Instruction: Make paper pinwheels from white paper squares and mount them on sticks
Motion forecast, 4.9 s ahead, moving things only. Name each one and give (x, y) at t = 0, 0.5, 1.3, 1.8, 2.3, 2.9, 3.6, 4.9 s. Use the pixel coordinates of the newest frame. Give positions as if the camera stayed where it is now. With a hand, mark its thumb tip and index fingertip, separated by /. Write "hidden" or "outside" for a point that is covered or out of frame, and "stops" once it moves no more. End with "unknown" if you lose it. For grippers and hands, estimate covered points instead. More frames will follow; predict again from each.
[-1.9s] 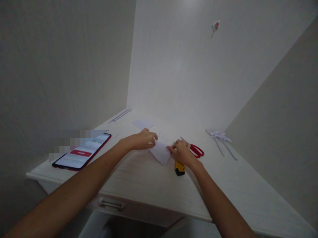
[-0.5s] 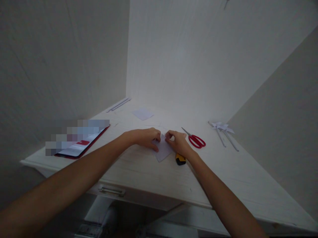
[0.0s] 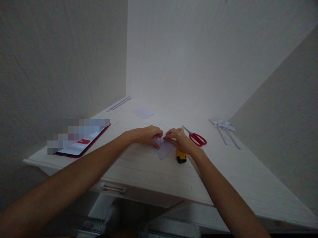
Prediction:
white paper pinwheel sheet: (163, 145) (163, 146) (165, 143) (165, 138) stops
left hand: (158, 149)/(160, 140) (159, 147)/(163, 144) (159, 147)/(157, 148) (166, 147)/(158, 141) (163, 146)/(158, 140) (163, 146)/(157, 141) (164, 146)/(161, 142) (161, 144)/(159, 141)
right hand: (166, 140)/(162, 142) (165, 141)/(163, 142) (176, 129)/(174, 130) (169, 136)/(170, 137) (165, 136)/(168, 135) (170, 134)/(169, 135) (169, 135)/(168, 131) (165, 132)/(160, 132)

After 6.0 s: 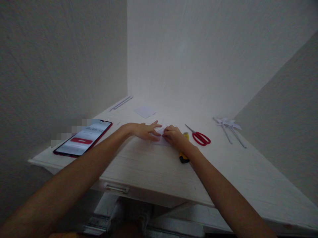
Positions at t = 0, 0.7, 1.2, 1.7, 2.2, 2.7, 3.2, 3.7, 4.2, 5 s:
left hand: (159, 140)/(161, 138) (156, 137)/(160, 138) (157, 137)/(160, 137) (157, 138)/(161, 138) (157, 137)/(161, 140) (155, 137)/(161, 140) (154, 137)/(162, 143) (154, 139)/(162, 140) stops
right hand: (164, 137)/(162, 138) (165, 136)/(161, 138) (164, 137)/(161, 138) (166, 137)/(162, 138) (166, 133)/(163, 137) (182, 129)/(179, 131) (175, 136)/(177, 137) (176, 135)/(175, 137) (175, 135)/(174, 136) (166, 135)/(163, 136)

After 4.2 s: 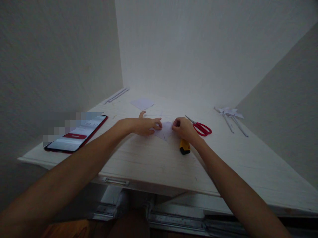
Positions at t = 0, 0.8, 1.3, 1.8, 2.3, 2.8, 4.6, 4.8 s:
right hand: (175, 127)/(174, 128) (165, 127)/(163, 128) (164, 129)/(160, 130) (164, 129)/(161, 130) (170, 130)/(163, 127) (171, 130)/(162, 128) (171, 127)/(163, 130) (171, 127)/(163, 131)

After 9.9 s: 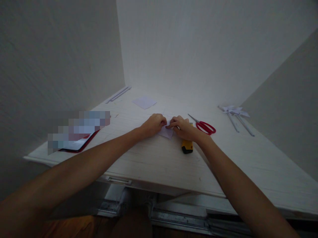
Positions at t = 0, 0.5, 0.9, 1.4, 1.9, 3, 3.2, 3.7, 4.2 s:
left hand: (165, 123)/(166, 126) (165, 123)/(166, 125) (165, 123)/(166, 126) (164, 123)/(166, 125) (166, 135)/(165, 138) (164, 125)/(165, 124) (164, 125)/(165, 127) (165, 127)/(165, 130) (164, 129)/(167, 132)

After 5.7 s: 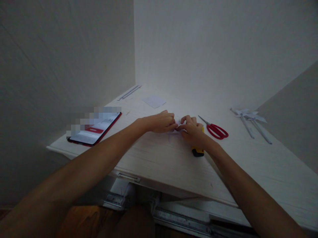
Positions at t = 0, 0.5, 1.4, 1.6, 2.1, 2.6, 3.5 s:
white paper pinwheel sheet: (177, 126) (177, 127) (175, 137) (175, 139) (175, 138) (175, 139) (173, 136)
yellow utility knife: (198, 145) (198, 145) (198, 145) (198, 145) (203, 145) (246, 110) (219, 131)
left hand: (177, 128)/(172, 130) (178, 131)/(175, 132) (175, 147)/(173, 143) (173, 147)/(173, 144) (174, 147)/(174, 143) (173, 146)/(173, 143) (171, 150)/(173, 143)
right hand: (184, 132)/(176, 134) (186, 129)/(177, 132) (189, 132)/(180, 135) (211, 122)/(201, 122) (197, 133)/(194, 132) (230, 107)/(225, 105) (188, 123)/(188, 128)

